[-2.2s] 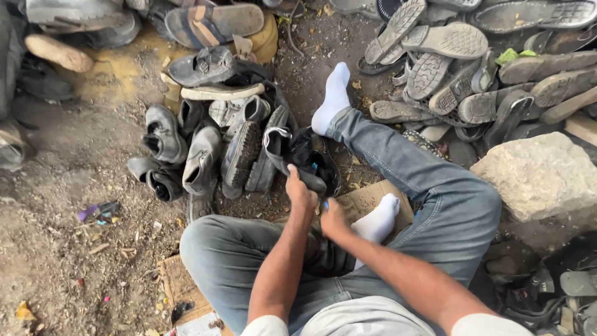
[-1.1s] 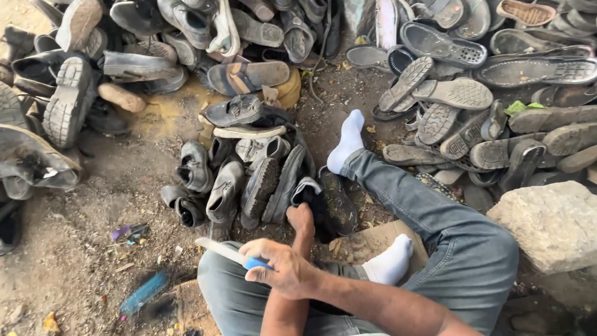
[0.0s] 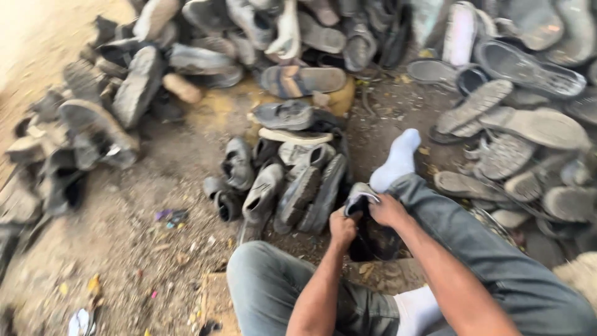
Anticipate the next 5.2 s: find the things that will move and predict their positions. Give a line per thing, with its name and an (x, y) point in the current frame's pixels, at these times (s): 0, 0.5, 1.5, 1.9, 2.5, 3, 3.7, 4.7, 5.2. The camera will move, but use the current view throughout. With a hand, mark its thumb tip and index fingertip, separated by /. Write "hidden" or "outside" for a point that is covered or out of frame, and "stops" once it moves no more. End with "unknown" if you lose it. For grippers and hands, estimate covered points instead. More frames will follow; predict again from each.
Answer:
blue-handled knife: hidden hidden (382, 238) (379, 239) (384, 235) (392, 219) outside (365, 264) (366, 252)
black sneaker with white trim: (366, 219) (363, 225) (354, 219) (370, 220) (136, 245) hidden hidden hidden hidden
dark sneaker sole: (384, 238) (384, 238) (384, 238) (384, 238) (384, 238) (369, 231) outside hidden hidden
dusty grey leather shoe: (297, 198) (297, 198) (297, 198) (297, 198) (297, 198) (297, 198) (349, 225) (350, 215) (352, 213)
left hand: (362, 213)/(360, 211) (355, 213)/(349, 215) (344, 217)/(334, 208) (364, 216)/(361, 212) (158, 248)/(148, 251) (288, 243)/(280, 230) (326, 225)/(333, 210) (342, 232)/(338, 226) unknown
right hand: (370, 202)/(371, 200) (370, 223)/(368, 222) (384, 241)/(382, 231) (376, 244)/(372, 235) (386, 249)/(390, 243) (379, 238)/(384, 237) outside (367, 279)/(373, 279) unknown

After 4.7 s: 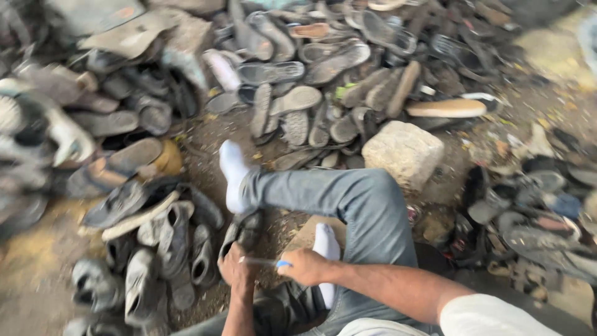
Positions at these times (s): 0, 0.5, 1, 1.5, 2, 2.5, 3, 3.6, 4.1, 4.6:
blue-handled knife: (271, 263) (267, 254) (265, 247) (262, 239) (260, 242) (257, 245) hidden hidden (267, 257) (304, 254)
dusty grey leather shoe: (241, 238) (240, 235) (240, 232) (240, 230) (239, 228) (240, 232) (244, 231) (258, 225) (258, 226) (258, 244)

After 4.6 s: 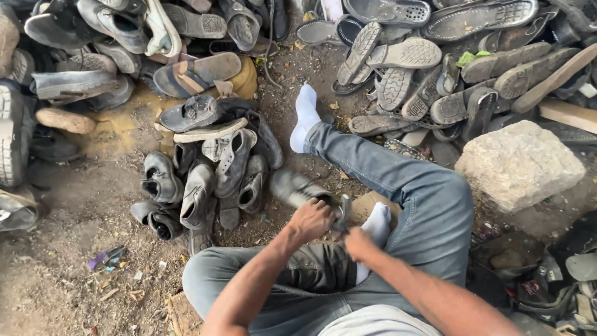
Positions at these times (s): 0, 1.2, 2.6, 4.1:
blue-handled knife: (346, 219) hidden (310, 222) (320, 231)
dusty grey leather shoe: (306, 194) (299, 183) (283, 175) (284, 177)
dark sole with stitched edge: hidden hidden (304, 179) (310, 190)
left hand: (324, 220)/(324, 216) (299, 159)/(299, 159) (290, 173)/(291, 170) (281, 185)/(289, 191)
right hand: (339, 230)/(338, 235) (321, 194)/(321, 189) (305, 223)/(312, 225) (321, 242)/(321, 247)

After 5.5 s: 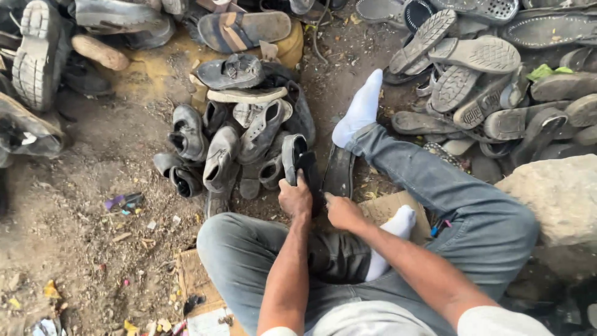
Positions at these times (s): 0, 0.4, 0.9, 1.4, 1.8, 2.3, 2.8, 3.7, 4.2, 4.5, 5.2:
blue-handled knife: (326, 196) (342, 200) (348, 199) (342, 202) (345, 177) (365, 187) outside outside outside (334, 194) (315, 169)
dusty grey leather shoe: (298, 166) (270, 169) (325, 152) (317, 162) hidden hidden hidden hidden hidden hidden hidden
dark sole with stitched edge: (339, 175) (339, 175) (339, 175) (339, 175) (332, 177) (345, 208) hidden hidden hidden hidden hidden
small dusty dark shoe: (273, 166) (273, 166) (273, 166) (273, 166) (273, 166) (276, 149) (308, 167) (318, 168) (323, 168) (324, 155) (315, 169)
left hand: (302, 171)/(293, 184) (277, 178)/(266, 185) (338, 178)/(317, 174) (294, 185)/(292, 185) (166, 259)/(152, 252) (277, 169)/(274, 165) (301, 183)/(301, 178) (320, 190)/(318, 183) (322, 183)/(323, 184) (325, 173)/(324, 172) (312, 178)/(314, 175)
right hand: (330, 206)/(326, 197) (352, 212)/(348, 202) (350, 204)/(348, 193) (351, 213)/(344, 196) (331, 190)/(345, 184) (359, 206)/(365, 202) outside outside outside (335, 207)/(333, 203) (329, 181)/(326, 176)

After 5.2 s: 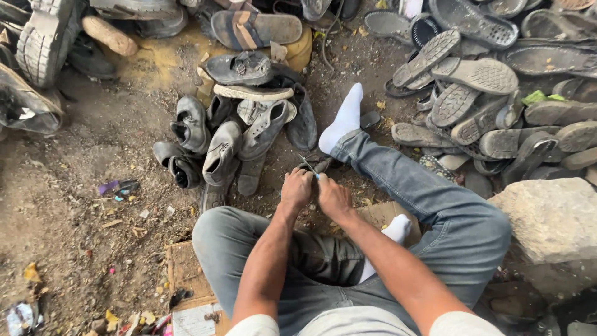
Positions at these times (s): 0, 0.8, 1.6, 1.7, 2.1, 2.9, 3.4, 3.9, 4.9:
blue-handled knife: (313, 172) (317, 184) (333, 209) (332, 218) (341, 214) (334, 217) (325, 207) (345, 212) (325, 197)
small dusty dark shoe: (312, 172) (309, 169) (330, 177) (331, 175) (333, 177) (337, 178) (333, 176) (324, 178) (310, 183)
left hand: (310, 181)/(311, 178) (313, 184)/(315, 179) (334, 187)/(333, 181) (333, 185)/(331, 179) (330, 184)/(328, 178) (342, 186)/(341, 182) (333, 166)/(333, 163) (332, 194)/(334, 194) (323, 171)/(320, 166)
right hand: (326, 185)/(324, 180) (321, 189)/(322, 194) (335, 217)/(336, 218) (331, 220)/(332, 222) (339, 223)/(340, 223) (332, 221)/(334, 219) (324, 216)/(326, 216) (344, 218)/(340, 218) (328, 204)/(328, 205)

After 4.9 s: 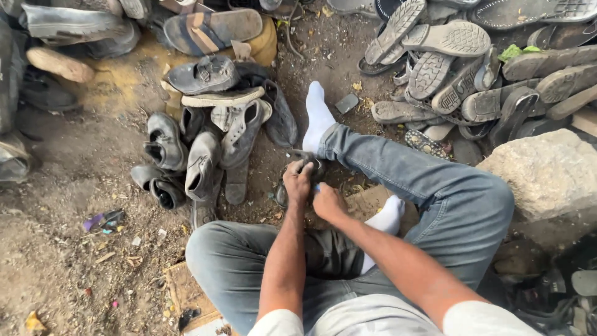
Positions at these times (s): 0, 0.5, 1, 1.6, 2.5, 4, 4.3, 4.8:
blue-handled knife: (317, 189) (325, 193) (324, 186) (324, 204) (324, 216) hidden hidden hidden
small dusty dark shoe: (298, 177) (297, 169) (301, 175) (304, 177) (308, 173) (297, 177) (299, 184) (316, 215)
left hand: (310, 163)/(306, 159) (310, 151)/(305, 149) (313, 172)/(308, 171) (313, 169)/(310, 170) (306, 162)/(306, 158) (298, 176)/(295, 179) (300, 184)/(297, 187) (308, 216)/(306, 203)
right hand: (321, 195)/(321, 196) (332, 200)/(333, 198) (322, 189)/(326, 190) (323, 208)/(325, 209) (323, 223)/(327, 222) (322, 188)/(312, 174) (331, 210)/(319, 199) (334, 213)/(329, 208)

